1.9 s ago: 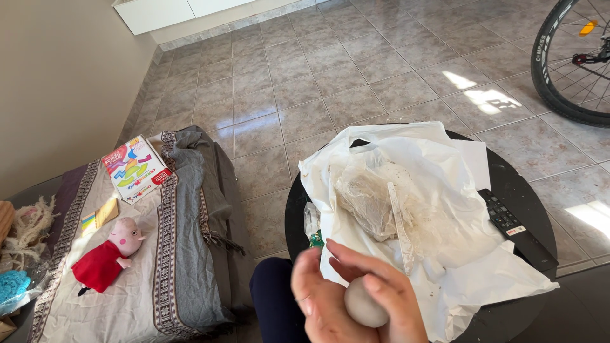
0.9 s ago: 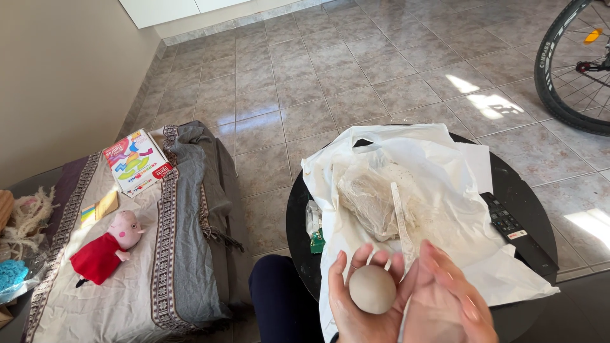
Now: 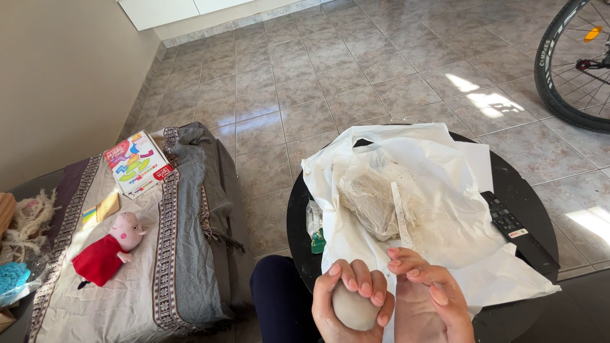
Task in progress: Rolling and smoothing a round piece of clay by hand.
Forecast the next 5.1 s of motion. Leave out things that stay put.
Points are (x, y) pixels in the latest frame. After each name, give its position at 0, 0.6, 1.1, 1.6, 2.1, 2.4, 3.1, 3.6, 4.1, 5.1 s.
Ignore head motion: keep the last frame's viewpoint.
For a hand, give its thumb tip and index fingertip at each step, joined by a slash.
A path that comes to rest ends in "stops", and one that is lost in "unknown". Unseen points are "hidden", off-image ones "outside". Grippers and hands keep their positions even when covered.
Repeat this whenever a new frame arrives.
grey clay ball: (356, 305) (355, 300) (374, 312) (434, 299) (358, 308) (334, 313) (457, 272) (362, 280) (378, 299) (350, 290)
left hand: (333, 266)/(348, 290) (333, 262)/(347, 282) (368, 308)/(348, 263) (312, 292)/(321, 251) (338, 262)/(357, 285) (316, 304)/(326, 297) (328, 266)/(360, 241) (335, 248)/(353, 257) (311, 310)/(321, 300) (326, 262)/(351, 266)
right hand: (440, 293)/(415, 282) (436, 289)/(411, 288) (373, 280)/(361, 267) (467, 270)/(442, 296) (486, 293)/(490, 278) (399, 258)/(363, 238) (505, 257)/(469, 246) (496, 270)/(465, 279) (394, 258)/(378, 273) (498, 289)/(456, 283)

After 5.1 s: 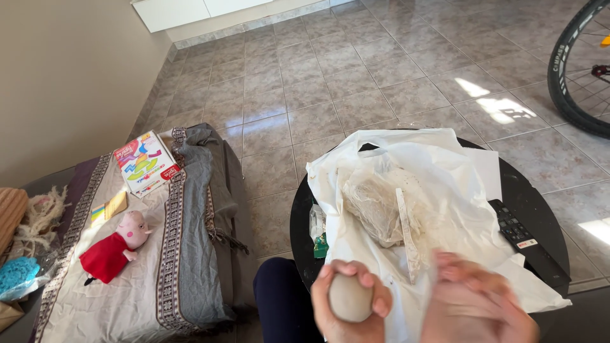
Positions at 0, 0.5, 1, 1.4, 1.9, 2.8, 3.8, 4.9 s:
grey clay ball: (351, 297) (383, 309) (428, 293) (348, 304) (387, 294) (343, 302) (376, 309) (435, 286)
left hand: (327, 268)/(352, 273) (306, 321)/(317, 295) (344, 259)/(378, 241) (326, 264)/(346, 285) (294, 334)/(307, 315) (294, 280)/(320, 251) (354, 267)/(370, 279) (301, 289)/(331, 258)
right hand: (503, 302)/(460, 294) (397, 265)/(380, 275) (485, 266)/(444, 247) (485, 284)/(451, 262) (395, 250)/(383, 277) (436, 277)/(401, 248) (526, 330)/(496, 315) (462, 263)/(441, 263)

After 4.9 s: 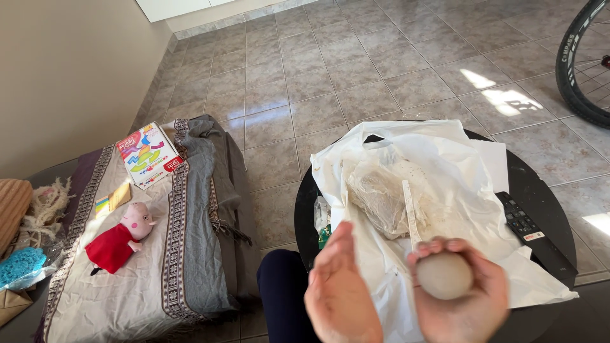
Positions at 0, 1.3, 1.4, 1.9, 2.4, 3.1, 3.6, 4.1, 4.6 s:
grey clay ball: (444, 275) (429, 291) (443, 287) (355, 297) (405, 287) (379, 288) (373, 290) (417, 275) (356, 296)
right hand: (472, 253)/(450, 253) (443, 247)/(440, 269) (473, 254)/(457, 264) (495, 281)/(465, 249) (421, 244)/(411, 262) (537, 293)/(508, 265) (398, 250)/(366, 249) (441, 241)/(424, 254) (487, 262)/(461, 274)

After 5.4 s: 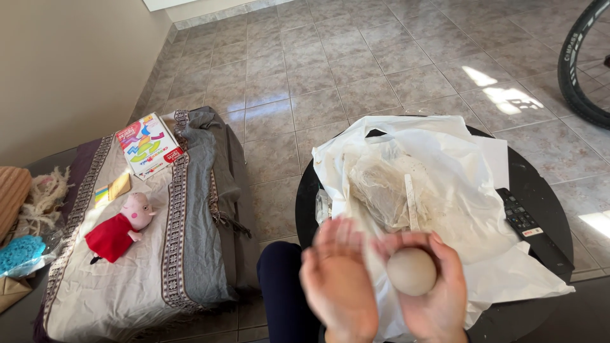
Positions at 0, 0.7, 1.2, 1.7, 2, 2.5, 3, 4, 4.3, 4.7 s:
grey clay ball: (412, 272) (364, 282) (454, 278) (385, 269) (388, 275) (481, 273) (387, 277) (498, 284) (421, 276) (413, 263)
left hand: (305, 256)/(332, 227) (279, 308)/(310, 273) (324, 249)/(350, 212) (356, 230)/(381, 239) (370, 248)/(377, 259) (324, 241)/(358, 215) (349, 236)/(375, 242) (375, 255)/(410, 233) (384, 246)/(416, 250) (336, 289)/(389, 267)
right hand: (431, 239)/(414, 243) (396, 239)/(345, 234) (470, 251)/(454, 254) unknown

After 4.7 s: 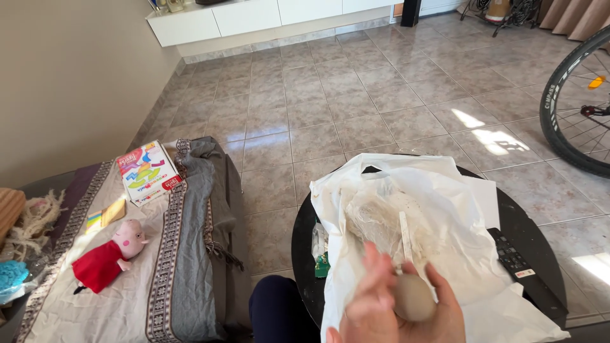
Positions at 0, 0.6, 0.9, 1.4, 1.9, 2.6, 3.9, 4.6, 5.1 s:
grey clay ball: (412, 297) (415, 285) (386, 286) (422, 305) (382, 293) (417, 293) (374, 272) (396, 291) (377, 290)
left hand: (332, 323)/(388, 302) (364, 262)/(394, 246) (359, 257)/(373, 252) (265, 333)/(273, 277) (348, 250)/(382, 245) (290, 276)/(316, 234) (322, 247)/(358, 218) (270, 339)/(283, 270) (340, 251)/(371, 226)
right hand: (437, 271)/(404, 258) (514, 284)/(470, 260) (507, 287)/(484, 269) (429, 260)/(426, 287) (566, 322)/(548, 316) (438, 260)/(421, 268) (552, 294)/(504, 227) (407, 262)/(392, 248) (499, 287)/(477, 265)

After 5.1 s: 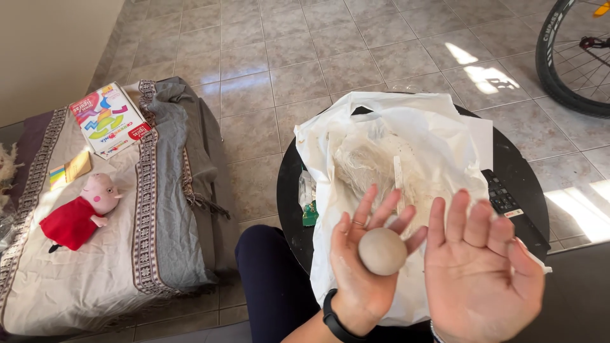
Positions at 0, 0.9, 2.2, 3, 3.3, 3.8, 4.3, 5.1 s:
grey clay ball: (382, 252) (383, 231) (375, 242) (402, 247) (388, 256) (390, 275) (393, 259) (383, 246)
left hand: (343, 214)/(375, 186) (343, 220)/(372, 189) (350, 211)/(371, 182) (326, 216)/(343, 180) (353, 217)/(381, 189) (270, 261)/(274, 211) (336, 225)/(362, 191) (237, 315)/(281, 290)
right hand: (513, 246)/(494, 225) (516, 228)/(466, 206) (537, 243)/(521, 226) (448, 218)/(429, 204) (513, 237)/(506, 227) (406, 230)/(381, 215) (468, 226)/(452, 217) (395, 224)/(377, 222)

